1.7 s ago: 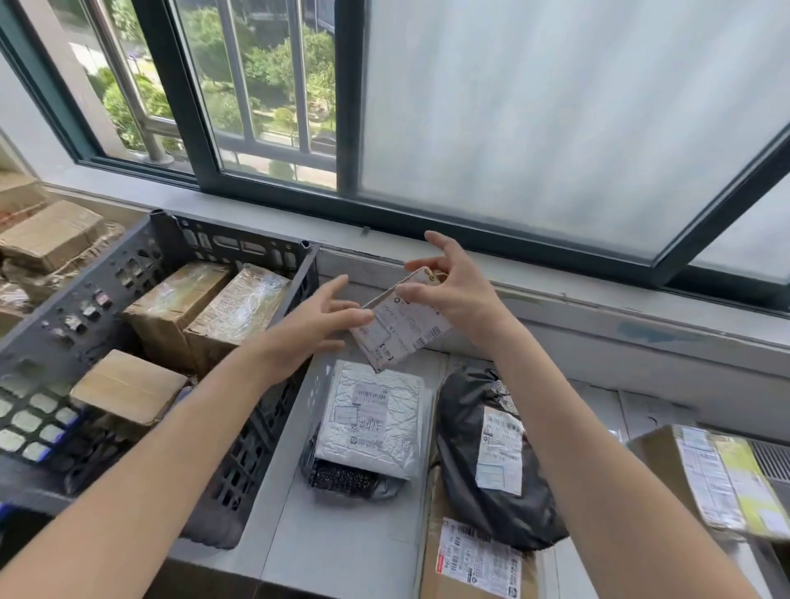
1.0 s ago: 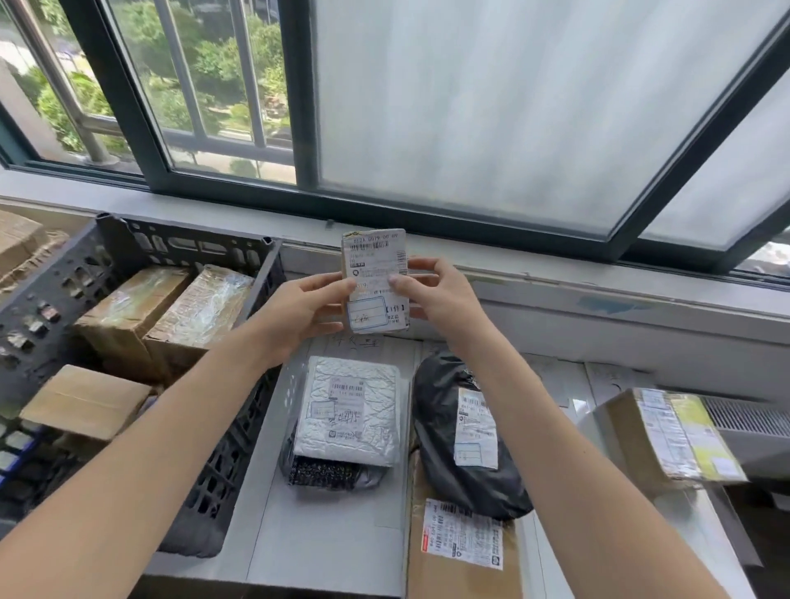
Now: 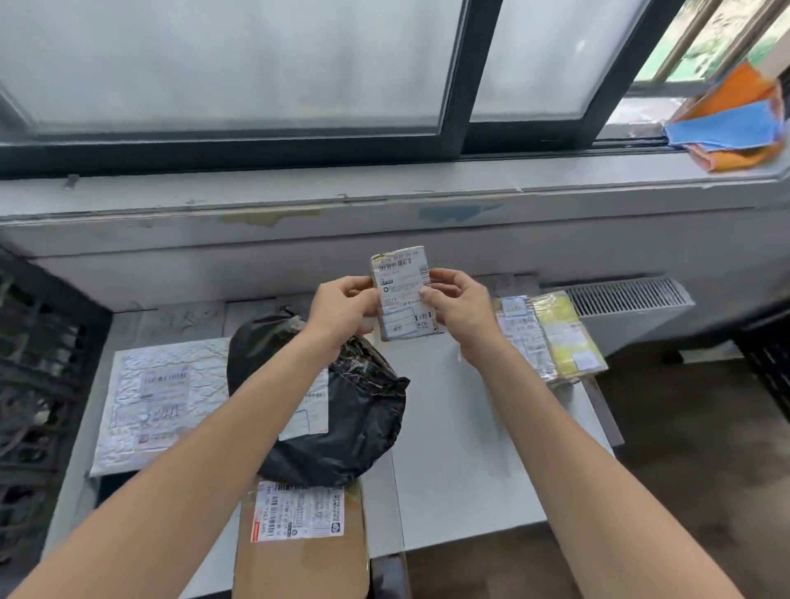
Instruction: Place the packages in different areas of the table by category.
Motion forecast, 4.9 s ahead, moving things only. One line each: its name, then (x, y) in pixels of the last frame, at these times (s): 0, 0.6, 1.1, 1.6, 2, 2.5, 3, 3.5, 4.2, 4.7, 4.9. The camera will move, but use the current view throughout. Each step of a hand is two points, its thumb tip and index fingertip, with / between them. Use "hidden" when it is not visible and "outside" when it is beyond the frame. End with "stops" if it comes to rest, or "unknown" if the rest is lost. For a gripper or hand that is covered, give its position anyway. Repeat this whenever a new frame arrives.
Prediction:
small white-labelled box: (405, 294) (408, 357) (399, 352) stops
small brown box with blue-edged sticker: outside outside outside outside outside outside outside outside (9, 309) (81, 244) (152, 245)
left hand: (379, 294)/(379, 284) (396, 311)/(394, 306) (384, 304)/(387, 298) (217, 280)/(199, 249) outside outside outside outside outside outside outside
right hand: (424, 295)/(427, 278) (420, 354)/(424, 346) (426, 334)/(429, 326) (241, 271)/(256, 231) outside outside outside outside outside outside (29, 241)/(97, 223)

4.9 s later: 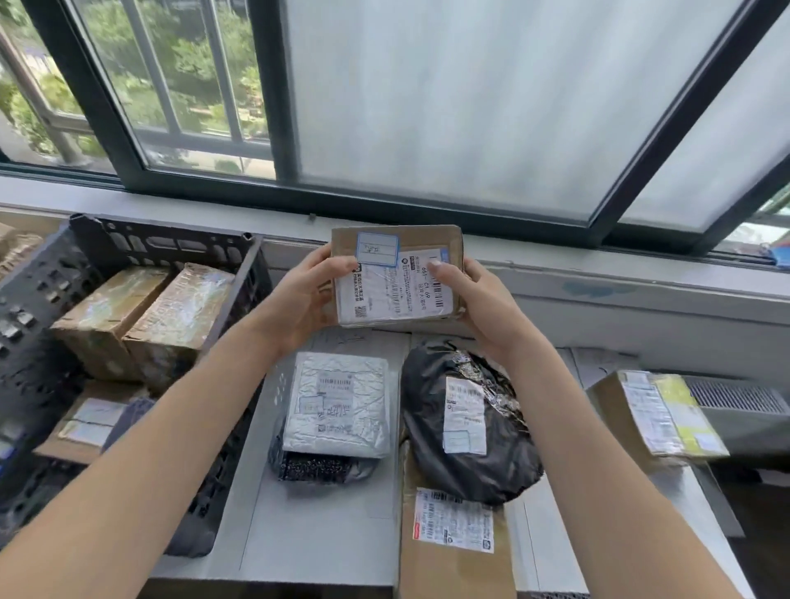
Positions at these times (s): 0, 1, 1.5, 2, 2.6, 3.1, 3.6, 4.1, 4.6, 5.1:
small brown box with blue-edged sticker: (397, 275) (606, 389) (582, 405) (578, 410) (572, 413) stops
gray plastic mailer parcel: (128, 420) (128, 420) (128, 420) (128, 420) (128, 420) (128, 420) (128, 420) (120, 467) (95, 461) outside
left hand: (354, 265)/(360, 250) (599, 385)/(589, 384) (578, 407)/(587, 402) (579, 409)/(583, 407) (524, 333)/(502, 308) (281, 278)/(260, 252) (93, 383)/(76, 371) (159, 432)/(149, 408) (103, 437)/(90, 432) (18, 285)/(15, 282)
right hand: (428, 265)/(428, 259) (624, 392)/(626, 380) (607, 410)/(601, 405) (593, 422)/(592, 410) (549, 338)/(553, 311) (310, 292)/(314, 254) (101, 352)/(113, 344) (150, 409)/(164, 395) (147, 390)/(153, 396) (35, 292)/(130, 264)

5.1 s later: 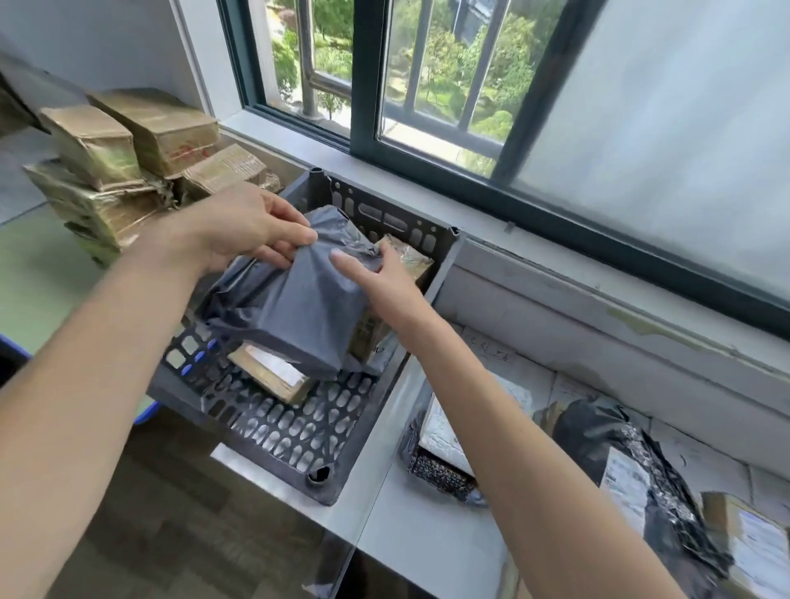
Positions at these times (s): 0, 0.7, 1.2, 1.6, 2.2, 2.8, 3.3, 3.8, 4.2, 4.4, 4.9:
gray plastic mailer parcel: (302, 296) (447, 266) (519, 273) (557, 282) (603, 296) (655, 326) (728, 407) outside outside outside outside
left hand: (316, 242)/(311, 237) (410, 132)/(393, 128) (501, 235)/(497, 259) (542, 262)/(528, 256) (600, 281)/(584, 264) (630, 282)/(629, 269) (695, 363)/(716, 354) outside outside outside outside
right hand: (329, 254)/(377, 240) (470, 280)/(449, 283) (548, 297)/(497, 290) (640, 326)/(642, 313) (684, 285)/(594, 285) (766, 340)/(661, 311) outside/(740, 401) outside outside outside outside

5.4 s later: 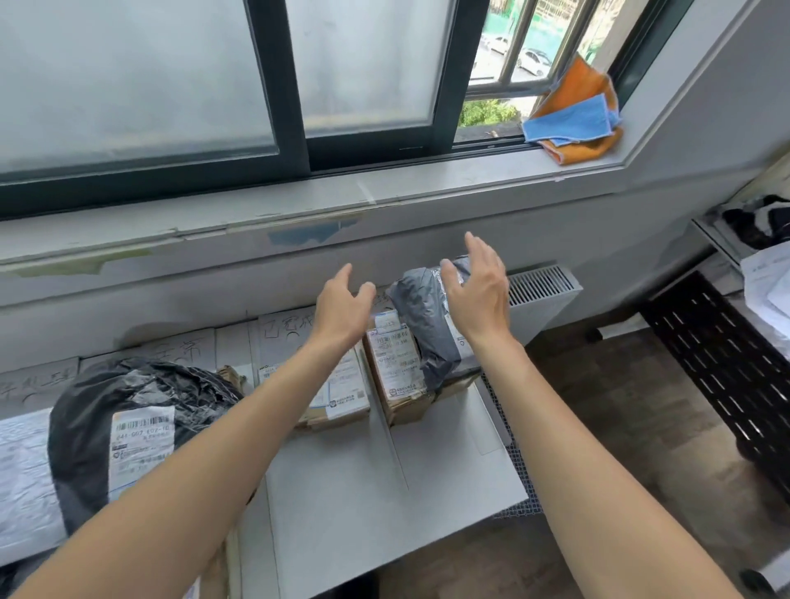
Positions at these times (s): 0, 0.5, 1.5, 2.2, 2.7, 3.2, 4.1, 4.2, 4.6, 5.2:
left hand: (370, 281)/(348, 261) (122, 308)/(87, 265) outside outside unknown
right hand: (446, 262)/(470, 236) (143, 286)/(163, 234) outside outside outside outside outside outside outside outside

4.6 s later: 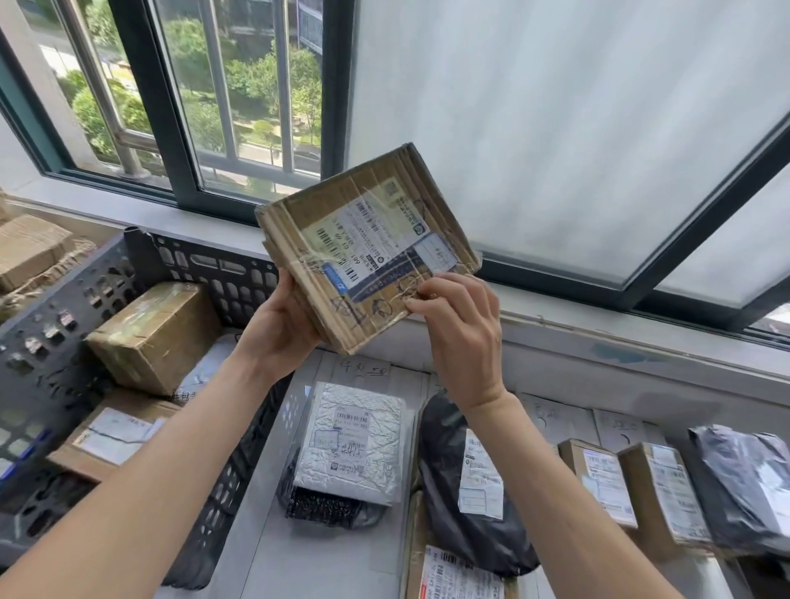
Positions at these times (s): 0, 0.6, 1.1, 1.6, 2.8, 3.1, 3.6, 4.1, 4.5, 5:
large taped cardboard box with blue print: (369, 248) (394, 305) (393, 265) (420, 281) (520, 327) (722, 369) outside outside outside outside
left hand: (287, 273)/(327, 266) (328, 271)/(362, 296) (373, 304)/(362, 290) (313, 267)/(313, 267) (458, 292)/(471, 307) (639, 317)/(623, 326) outside outside outside outside
right hand: (415, 301)/(415, 301) (471, 298)/(466, 309) (445, 306)/(434, 312) (456, 308)/(455, 301) (592, 329)/(553, 333) outside/(730, 361) outside outside outside outside

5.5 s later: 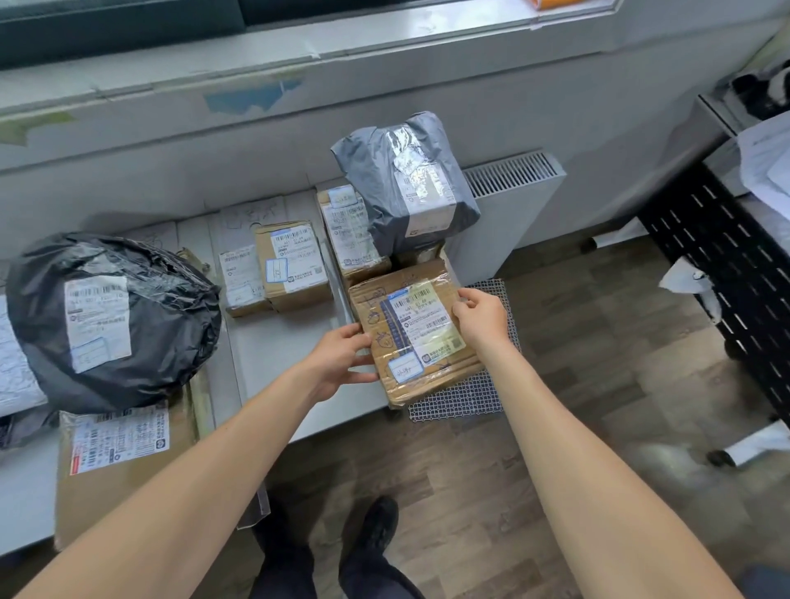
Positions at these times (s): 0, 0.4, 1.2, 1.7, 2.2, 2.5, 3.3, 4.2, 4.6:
left hand: (377, 335)/(383, 331) (358, 307)/(348, 303) outside outside outside outside outside outside outside
right hand: (455, 298)/(456, 290) (454, 282)/(466, 264) outside outside outside outside outside outside outside

